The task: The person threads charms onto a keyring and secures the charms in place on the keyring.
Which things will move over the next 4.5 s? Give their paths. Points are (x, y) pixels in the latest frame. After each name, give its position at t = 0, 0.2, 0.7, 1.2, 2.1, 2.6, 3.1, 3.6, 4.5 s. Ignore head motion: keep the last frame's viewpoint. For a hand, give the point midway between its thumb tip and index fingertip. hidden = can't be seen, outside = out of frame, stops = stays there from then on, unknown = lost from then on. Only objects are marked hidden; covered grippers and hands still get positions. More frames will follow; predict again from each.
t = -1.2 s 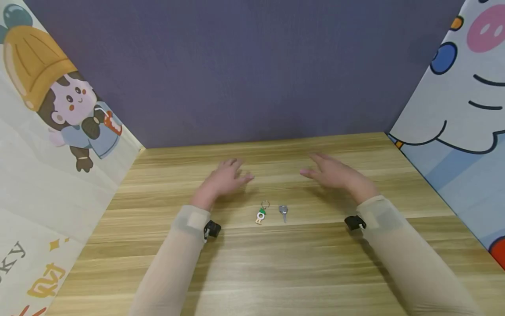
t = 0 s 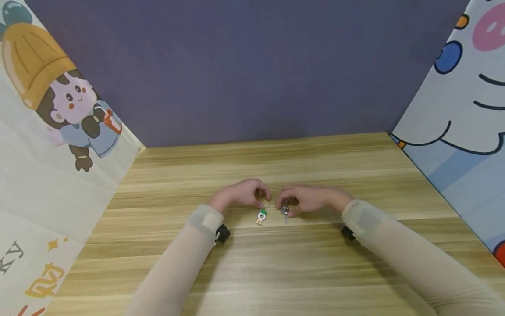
green and white charm with keyring: (262, 214) (263, 214) (263, 214) (262, 215) (271, 170) (277, 172) (282, 172) (285, 173) (283, 168)
small silver key: (285, 212) (286, 212) (286, 213) (287, 211) (297, 182) (295, 163) (296, 163) hidden hidden
left hand: (268, 206) (268, 206) (267, 206) (267, 206) (274, 158) (278, 157) (281, 157) (282, 157) (286, 157)
right hand: (284, 215) (286, 215) (285, 211) (290, 207) (289, 171) (285, 163) (286, 157) stops

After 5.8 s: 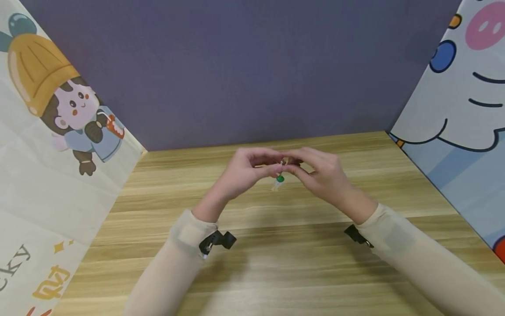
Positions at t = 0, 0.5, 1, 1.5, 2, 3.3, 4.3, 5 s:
small silver key: hidden (288, 168) (290, 169) (291, 169) (293, 165) (293, 162) (291, 155) (290, 156)
right hand: (286, 163) (284, 175) (286, 176) (286, 176) (286, 170) (289, 167) (286, 159) (286, 162)

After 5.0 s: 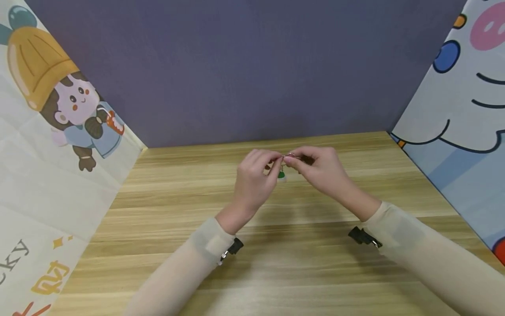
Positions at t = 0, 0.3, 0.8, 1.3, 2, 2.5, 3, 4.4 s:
small silver key: (292, 155) (291, 155) (293, 159) (289, 160) (288, 159) (287, 159) (288, 162) (293, 166)

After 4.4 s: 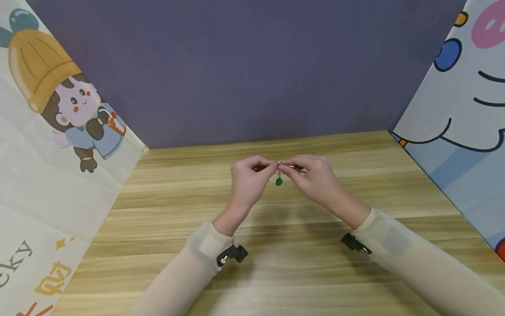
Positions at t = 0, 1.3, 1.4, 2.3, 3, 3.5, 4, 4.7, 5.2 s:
green and white charm with keyring: (279, 181) (286, 188) (287, 187) (284, 178) (277, 183) (280, 179) (281, 179) (275, 185) (279, 185)
left hand: (280, 163) (285, 177) (285, 179) (283, 169) (282, 167) (283, 167) (281, 166) (278, 166) (283, 169)
right hand: (281, 168) (284, 177) (286, 177) (285, 168) (285, 169) (286, 170) (285, 172) (283, 178) (288, 181)

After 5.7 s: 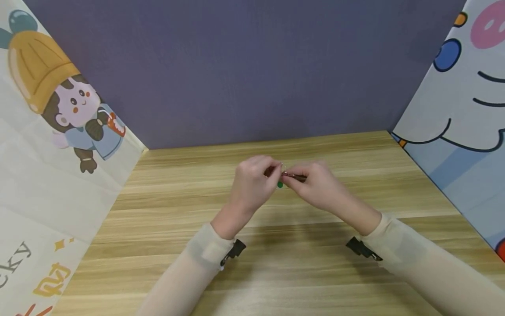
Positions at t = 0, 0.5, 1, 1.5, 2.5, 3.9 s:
green and white charm with keyring: (280, 184) (274, 185) (262, 181) (261, 188) (299, 217) (263, 210)
small silver key: (294, 176) (294, 166) (296, 177) (302, 188) (296, 201) (295, 211)
left hand: (283, 166) (279, 165) (282, 178) (272, 191) (283, 208) (269, 217)
right hand: (284, 183) (289, 175) (296, 177) (301, 189) (301, 200) (299, 212)

